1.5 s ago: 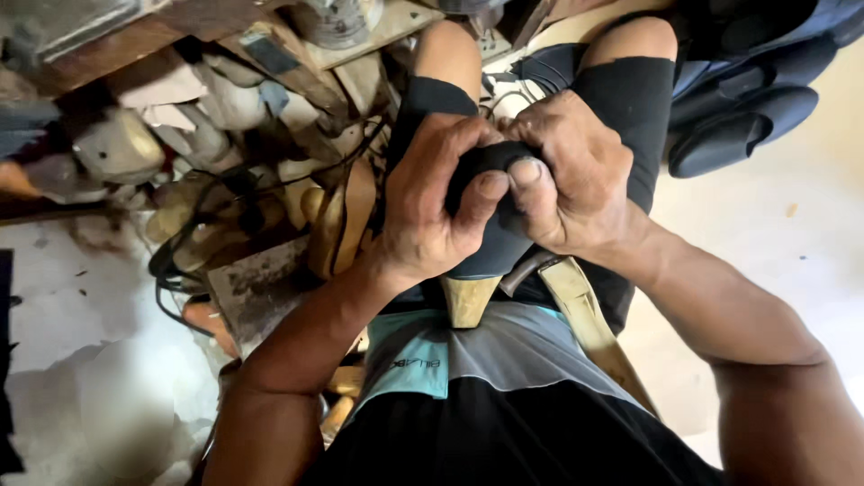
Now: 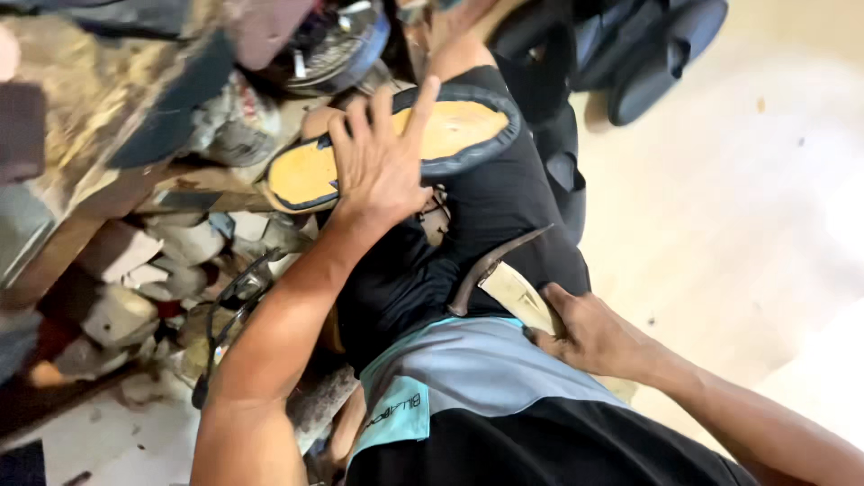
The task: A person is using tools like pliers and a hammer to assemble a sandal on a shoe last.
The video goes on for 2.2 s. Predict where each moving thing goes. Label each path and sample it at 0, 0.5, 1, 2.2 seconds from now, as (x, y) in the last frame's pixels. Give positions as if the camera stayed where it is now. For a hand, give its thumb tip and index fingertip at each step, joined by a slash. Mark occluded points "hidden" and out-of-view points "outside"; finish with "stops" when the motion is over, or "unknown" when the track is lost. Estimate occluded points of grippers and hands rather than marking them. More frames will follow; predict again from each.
black sandal on wooden shoe last: (394, 149) (415, 138) (410, 142) (403, 158)
wooden-handled hammer: (524, 302) (697, 189) (569, 157) (555, 129)
left hand: (432, 193)/(426, 77) (466, 163)/(432, 85) (472, 161)/(418, 99) (445, 177)/(424, 117)
right hand: (535, 325)/(553, 296) (689, 180)/(650, 196) (587, 178)/(585, 171) (553, 174)/(568, 150)

